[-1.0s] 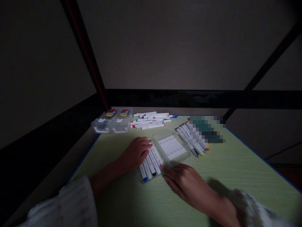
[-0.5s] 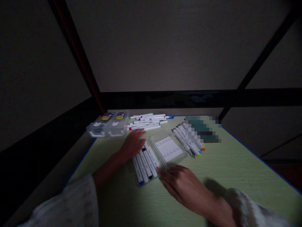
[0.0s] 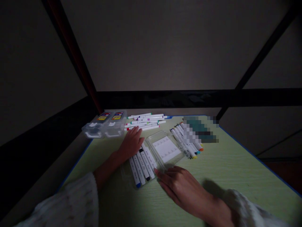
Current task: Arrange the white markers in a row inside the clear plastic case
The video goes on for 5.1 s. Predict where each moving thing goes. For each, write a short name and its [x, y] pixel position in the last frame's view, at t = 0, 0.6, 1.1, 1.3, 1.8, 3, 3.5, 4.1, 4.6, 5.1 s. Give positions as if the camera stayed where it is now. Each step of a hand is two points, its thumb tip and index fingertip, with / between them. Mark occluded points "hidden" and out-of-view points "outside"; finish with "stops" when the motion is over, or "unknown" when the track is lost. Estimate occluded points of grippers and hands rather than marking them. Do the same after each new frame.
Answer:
left hand: [143, 138]/[142, 130] [144, 139]/[142, 131] [144, 140]/[142, 131] [145, 139]/[142, 131] [145, 141]/[146, 134] [145, 141]/[146, 141] [144, 140]/[146, 139] [140, 135]/[144, 136] [138, 133]/[139, 130] [138, 133]/[137, 132]

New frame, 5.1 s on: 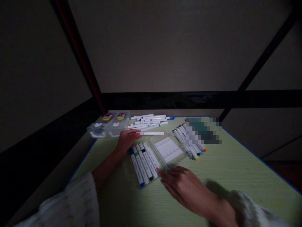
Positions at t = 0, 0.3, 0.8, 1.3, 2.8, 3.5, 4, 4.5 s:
white marker with pink ends: [151, 134] [153, 134] [154, 138] [156, 144] [158, 148] [160, 148] stops
left hand: [141, 133]/[141, 132] [142, 134]/[140, 132] [142, 133]/[141, 132] [144, 134]/[143, 133] [144, 135]/[144, 133] [146, 138]/[145, 135] [146, 138]/[145, 136] [146, 134]/[146, 134]
right hand: [165, 180]/[157, 175] [165, 180]/[157, 173] [163, 182]/[156, 175] [168, 175]/[168, 181] [172, 161]/[172, 166] [174, 157]/[177, 163] [176, 156]/[183, 166] [174, 158]/[180, 164]

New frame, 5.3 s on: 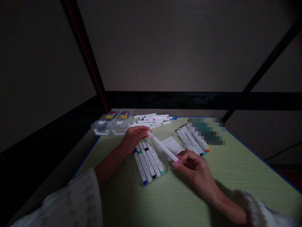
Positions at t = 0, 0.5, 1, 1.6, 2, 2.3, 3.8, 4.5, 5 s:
white marker with pink ends: [163, 147] [163, 147] [162, 149] [160, 152] [159, 152] [159, 153] [158, 155] stops
left hand: [149, 132]/[148, 129] [150, 133]/[150, 131] [151, 134]/[150, 133] [151, 135]/[150, 133] [151, 136]/[150, 132] [151, 136]/[150, 135] [151, 142]/[152, 140] [149, 142]/[152, 141] [149, 141]/[153, 140]
right hand: [174, 163]/[181, 166] [174, 164]/[182, 169] [172, 167]/[178, 173] [172, 173]/[167, 173] [171, 173]/[166, 173] [170, 175]/[167, 175] [168, 174]/[165, 175] stops

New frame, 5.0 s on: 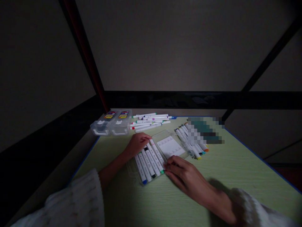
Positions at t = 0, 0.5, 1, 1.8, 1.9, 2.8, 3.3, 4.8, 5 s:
left hand: [148, 141]/[152, 140] [146, 141]/[154, 144] [145, 141]/[154, 144] [145, 142]/[154, 145] [145, 142]/[154, 145] [145, 142]/[153, 146] stops

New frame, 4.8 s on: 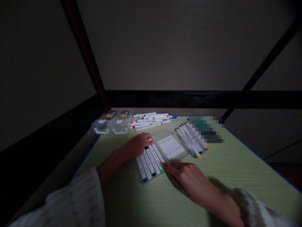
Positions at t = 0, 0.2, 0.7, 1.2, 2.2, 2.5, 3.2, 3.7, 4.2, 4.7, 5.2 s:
left hand: [150, 143]/[153, 147] [150, 143]/[153, 147] [146, 144]/[154, 146] [149, 143]/[154, 146] [148, 143]/[154, 145] [147, 144]/[154, 145] [147, 147]/[155, 144] [147, 146]/[154, 143] [149, 141]/[154, 138] [141, 131]/[145, 127] [140, 131]/[146, 130]

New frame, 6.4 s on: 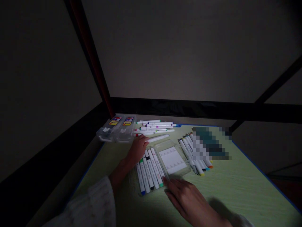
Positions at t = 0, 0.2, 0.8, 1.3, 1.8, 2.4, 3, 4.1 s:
white marker with teal ends: [157, 139] [157, 138] [162, 140] [164, 144] [165, 151] [163, 159] [160, 161] [159, 163]
left hand: [148, 142]/[151, 141] [149, 141]/[151, 141] [149, 137]/[150, 139] [148, 136]/[150, 138] [148, 136]/[151, 138] [150, 138]/[153, 142] [152, 139]/[153, 143] [154, 141]/[149, 145]
right hand: [169, 192]/[160, 180] [169, 192]/[160, 179] [170, 192]/[161, 180] [170, 191]/[161, 183] [179, 189]/[170, 179] [180, 191]/[171, 181] [178, 193]/[168, 186] [174, 196]/[163, 187]

